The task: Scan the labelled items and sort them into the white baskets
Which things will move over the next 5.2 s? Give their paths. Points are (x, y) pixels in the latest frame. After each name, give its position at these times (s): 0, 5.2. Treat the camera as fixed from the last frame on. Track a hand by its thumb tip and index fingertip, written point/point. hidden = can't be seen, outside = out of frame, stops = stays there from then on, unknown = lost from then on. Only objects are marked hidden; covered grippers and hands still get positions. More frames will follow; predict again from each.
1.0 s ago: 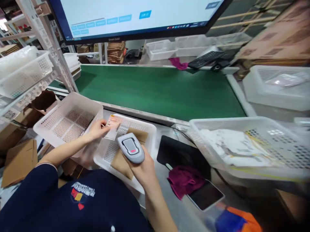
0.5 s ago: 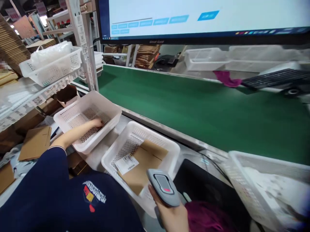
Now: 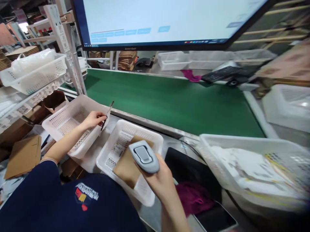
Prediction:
left hand: (107, 118)/(106, 120) (83, 109)/(83, 108)

